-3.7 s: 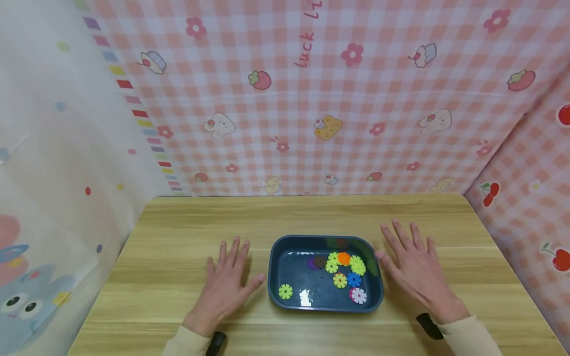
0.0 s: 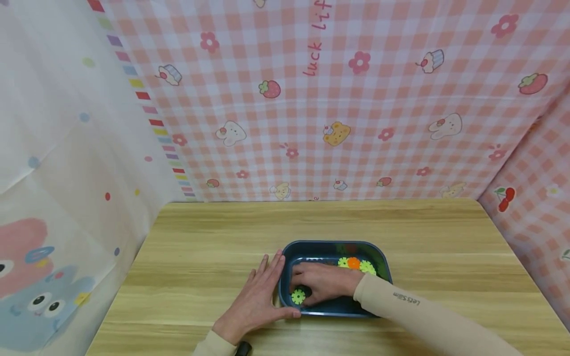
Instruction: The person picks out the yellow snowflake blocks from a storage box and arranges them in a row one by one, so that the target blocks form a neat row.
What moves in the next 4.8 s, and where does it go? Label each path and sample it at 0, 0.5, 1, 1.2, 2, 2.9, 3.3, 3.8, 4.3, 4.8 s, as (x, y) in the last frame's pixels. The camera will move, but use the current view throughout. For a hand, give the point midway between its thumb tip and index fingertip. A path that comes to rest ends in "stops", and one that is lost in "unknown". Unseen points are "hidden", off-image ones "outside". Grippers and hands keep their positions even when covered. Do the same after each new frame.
yellow snowflake block: (298, 297) (302, 294) (304, 283) (305, 277) (316, 277) (308, 325) (298, 339) (294, 349) stops
right hand: (293, 294) (296, 292) (297, 282) (299, 277) (311, 277) (302, 323) (294, 337) (290, 344) stops

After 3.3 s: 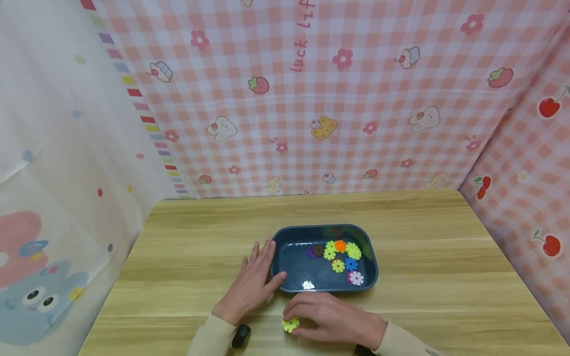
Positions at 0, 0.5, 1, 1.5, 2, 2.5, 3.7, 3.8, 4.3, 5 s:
yellow snowflake block: (290, 323) (287, 334) (287, 337) (290, 336) stops
yellow snowflake block: (338, 266) (338, 266) (338, 266) (338, 266) (338, 266) (338, 266) (329, 269) (325, 271) stops
right hand: (287, 321) (283, 329) (283, 333) (284, 330) (294, 316) (324, 271) (320, 267) stops

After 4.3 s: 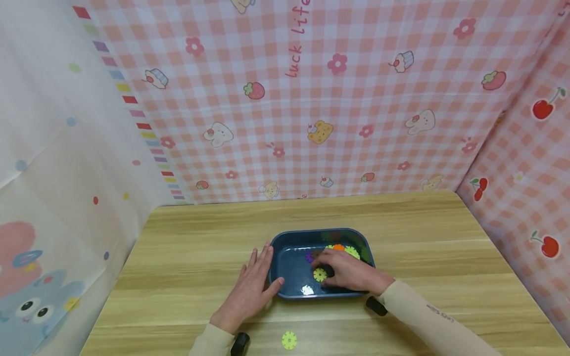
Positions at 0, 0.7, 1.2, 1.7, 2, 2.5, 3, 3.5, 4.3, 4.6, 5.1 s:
yellow snowflake block: (320, 275) (319, 276) (319, 269) (323, 269) (326, 276) (315, 309) (307, 328) (305, 336) stops
right hand: (313, 272) (314, 271) (314, 266) (319, 267) (319, 275) (311, 304) (302, 325) (301, 331) (302, 333) (302, 333) (306, 327)

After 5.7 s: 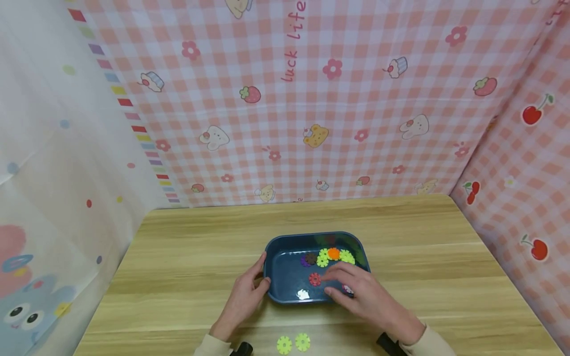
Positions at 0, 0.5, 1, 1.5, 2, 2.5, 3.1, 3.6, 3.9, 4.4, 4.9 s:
orange snowflake block: (333, 254) (333, 254) (330, 256) (327, 259) (325, 281) stops
right hand: (320, 281) (321, 256) (318, 253) (316, 257) stops

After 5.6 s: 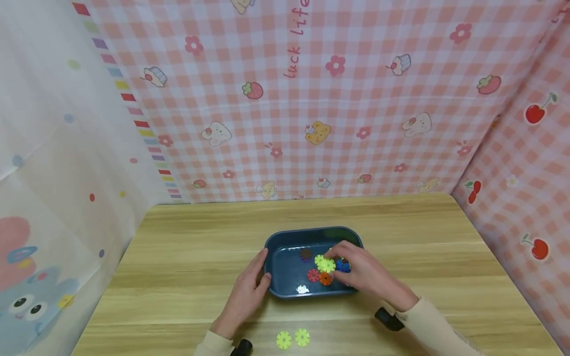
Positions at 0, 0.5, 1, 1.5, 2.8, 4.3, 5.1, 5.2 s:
yellow snowflake block: (328, 265) (329, 284) (330, 312) (326, 329) (319, 334) stops
right hand: (324, 263) (325, 282) (324, 308) (318, 325) (313, 331) (319, 262) stops

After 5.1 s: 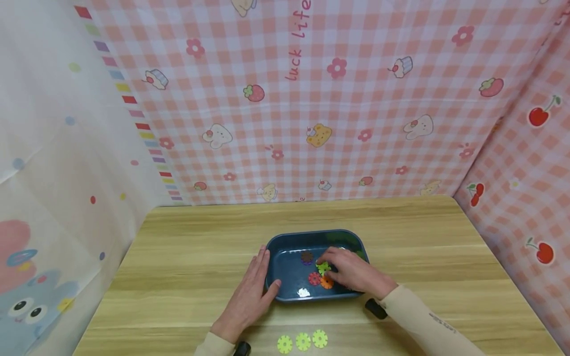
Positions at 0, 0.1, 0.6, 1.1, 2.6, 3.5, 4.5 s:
yellow snowflake block: (323, 269) (323, 269) (318, 277) (315, 277) (314, 279) (315, 271) (323, 274)
right hand: (318, 266) (318, 266) (313, 272) (310, 271) (308, 277) (308, 270) (315, 273)

